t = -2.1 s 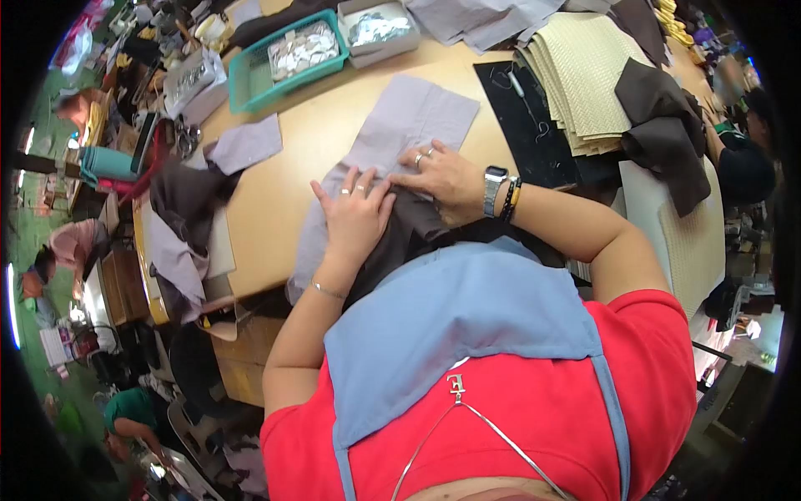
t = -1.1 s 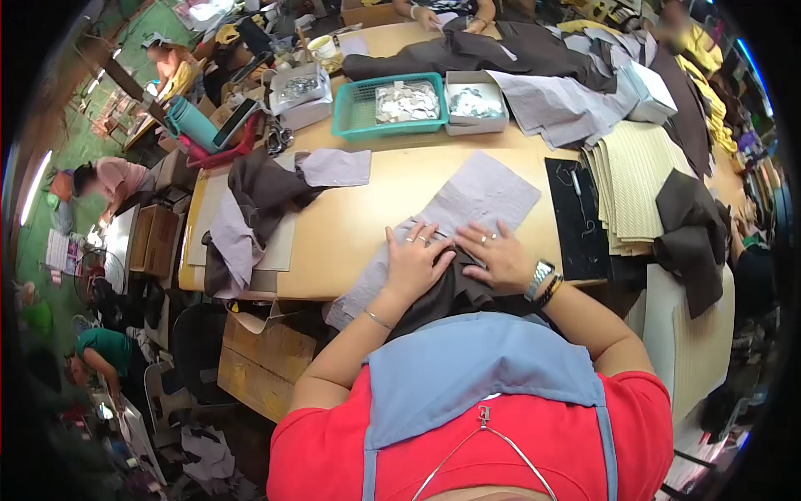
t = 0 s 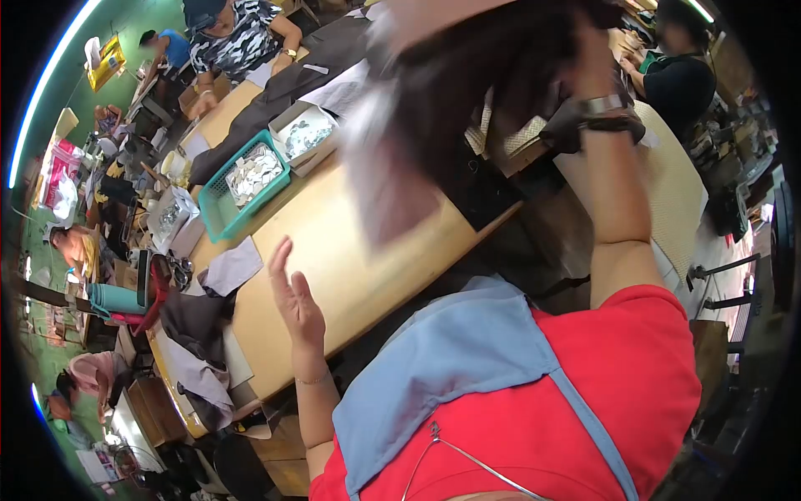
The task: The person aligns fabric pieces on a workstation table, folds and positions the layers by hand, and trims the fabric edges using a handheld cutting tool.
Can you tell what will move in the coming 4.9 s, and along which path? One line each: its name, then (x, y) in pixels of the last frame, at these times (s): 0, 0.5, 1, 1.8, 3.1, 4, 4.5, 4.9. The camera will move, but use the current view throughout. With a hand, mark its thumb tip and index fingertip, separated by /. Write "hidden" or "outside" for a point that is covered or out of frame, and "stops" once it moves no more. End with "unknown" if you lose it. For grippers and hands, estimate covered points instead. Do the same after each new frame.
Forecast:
brown and lavender sewn fabric piece: (457, 94) (625, 90) stops
brown and lavender sewn fabric piece: (200, 328) (200, 328) (200, 328) (198, 334) (302, 272) (311, 248) (286, 251) (275, 245)
left hand: (296, 270)/(289, 244) (362, 264)/(360, 252) (370, 265)/(363, 256) (223, 292)/(219, 289) (349, 271)/(312, 245) (349, 232)/(354, 223) (265, 238)/(264, 232) (317, 234)/(292, 211)
right hand: (551, 39)/(551, 15) (636, 122)/(659, 122) (385, 98)/(406, 82) (371, 208)/(367, 195) (371, 249)/(355, 234) (379, 223)/(360, 217) (357, 240)/(351, 225) (361, 178)/(345, 177)

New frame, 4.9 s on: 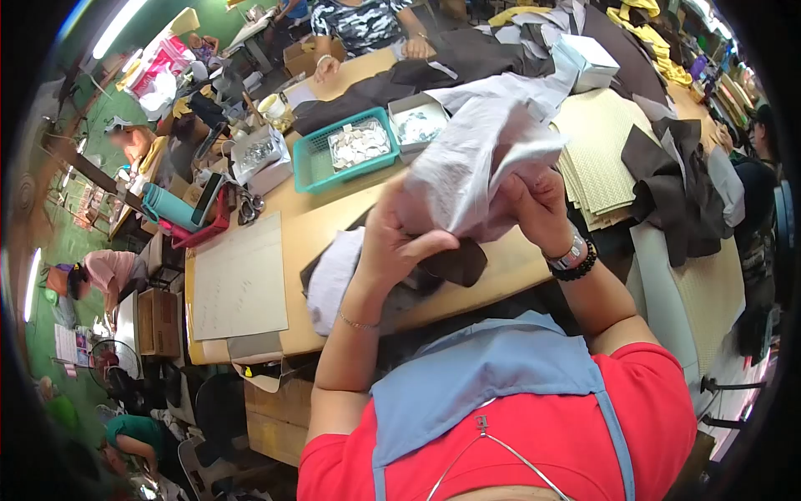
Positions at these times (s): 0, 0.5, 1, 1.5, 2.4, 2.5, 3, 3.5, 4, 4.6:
brown and lavender sewn fabric piece: (432, 213) (298, 268) (365, 273) (386, 264) (414, 270) (405, 277) (399, 286) (393, 286) (401, 286) (399, 276)
left hand: (445, 219)/(429, 190) (225, 250)/(213, 238) (370, 181)/(366, 178) (419, 165)/(416, 168) (437, 202)/(430, 199) (430, 201)/(431, 189) (430, 248)/(426, 234) (424, 239)/(417, 233) (441, 260)/(427, 221) (422, 235)/(409, 231)
right hand: (500, 186)/(487, 179) (252, 228)/(238, 215) (439, 208)/(433, 201) (406, 265)/(411, 260) (452, 269)/(453, 251) (456, 274)/(455, 253) (460, 275)/(455, 258) (461, 274)/(467, 270) (499, 210)/(505, 182) (467, 171)/(473, 159)

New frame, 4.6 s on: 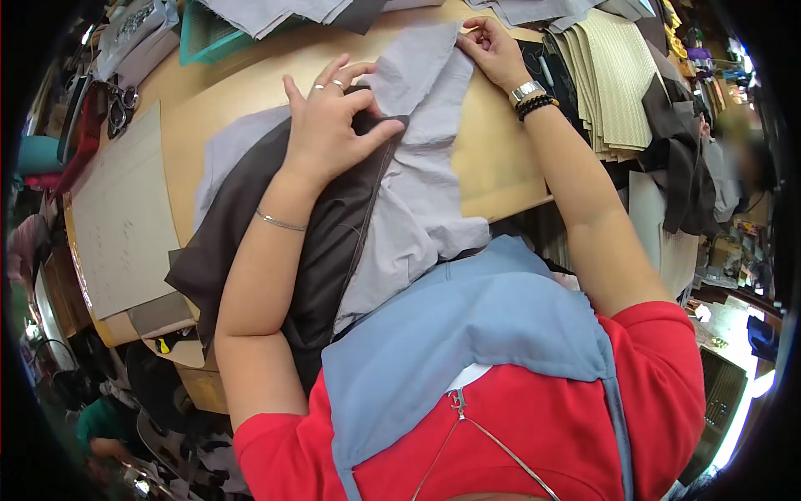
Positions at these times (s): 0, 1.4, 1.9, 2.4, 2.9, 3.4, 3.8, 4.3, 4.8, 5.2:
brown and lavender sewn fabric piece: (365, 200) (365, 187) (373, 174) (365, 186) (367, 200) stops
gray-handled pen-shaped cutting tool: (547, 72) (547, 72) (548, 68) (533, 69) (464, 108) (444, 114) (439, 111) (452, 126) (457, 125) (449, 130)
left hand: (391, 123)/(369, 116) (419, 150)/(405, 92) (423, 154)/(401, 92) (415, 156)/(399, 93) stops
right hand: (454, 41)/(463, 28) (476, 47)/(483, 43) (530, 76)/(538, 67) (517, 78)/(521, 63) (450, 122)/(451, 107) (438, 127)/(438, 119) (430, 125)/(433, 120) (440, 137)/(444, 128) stops

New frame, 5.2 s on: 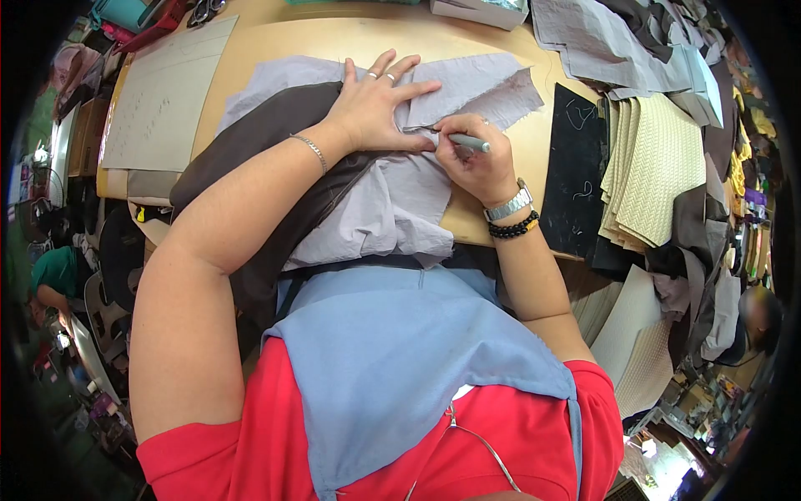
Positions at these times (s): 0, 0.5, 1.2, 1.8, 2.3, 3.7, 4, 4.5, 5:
gray-handled pen-shaped cutting tool: (461, 139) (470, 137) (467, 141) (496, 130) (494, 132) (527, 110) (582, 104) (523, 88) (541, 89)
right hand: (440, 141)/(446, 131) (453, 134)/(459, 123) (447, 140)/(452, 129) (478, 119)/(484, 108) (469, 129)/(476, 122) (507, 104)/(515, 96) (561, 94)/(569, 91) (502, 91)/(508, 87) (523, 90)/(531, 85)

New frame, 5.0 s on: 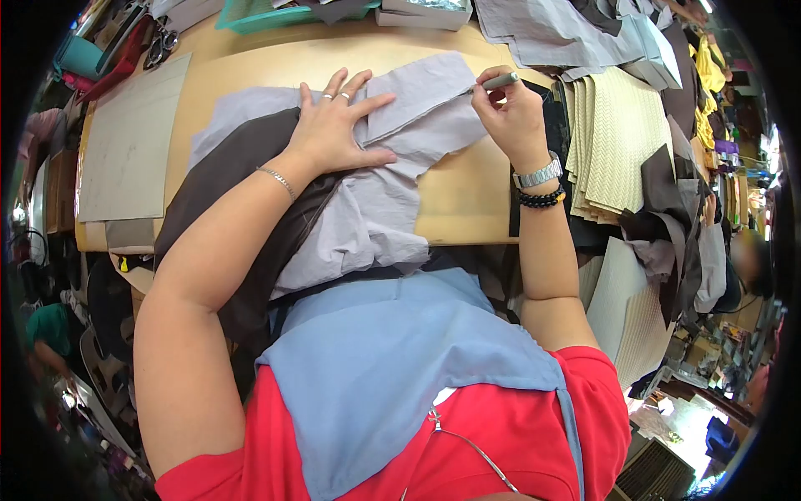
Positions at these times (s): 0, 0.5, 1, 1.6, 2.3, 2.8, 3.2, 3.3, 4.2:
brown and lavender sewn fabric piece: (335, 188) (337, 185) (338, 184) (338, 184) (333, 172) (357, 152) stops
gray-handled pen-shaped cutting tool: (492, 84) (537, 83) (495, 97) (520, 90) (536, 100) stops
right hand: (474, 88)/(481, 82) (517, 79)/(522, 76) (473, 98)/(479, 93) (505, 88)/(509, 84) (509, 118)/(513, 103) (456, 125)/(463, 104) (447, 132)/(453, 94) stops

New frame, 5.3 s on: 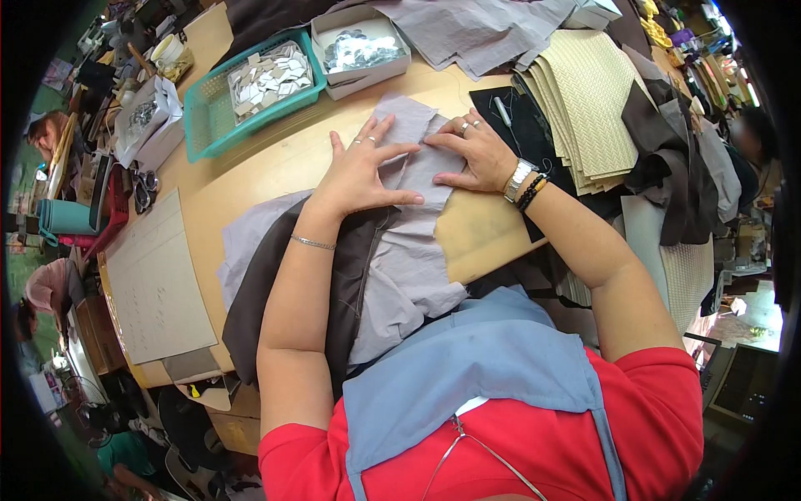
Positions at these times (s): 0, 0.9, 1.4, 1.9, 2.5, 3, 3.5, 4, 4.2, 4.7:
left hand: (417, 209)/(416, 151) (414, 208)/(407, 148) (415, 200)/(402, 146) (394, 151)/(408, 122) (406, 155)/(402, 111) (409, 155)/(401, 114) (405, 151)/(400, 117) (405, 159)/(411, 134) (404, 160)/(412, 144) (435, 178)/(419, 130)
right hand: (438, 180)/(429, 140) (439, 181)/(424, 137) (438, 180)/(424, 139) (431, 159)/(433, 141) (433, 161)/(421, 142) (432, 162)/(421, 143) (430, 164)/(418, 144) (426, 162)/(424, 135) (428, 156)/(428, 127) (430, 144)/(437, 108)

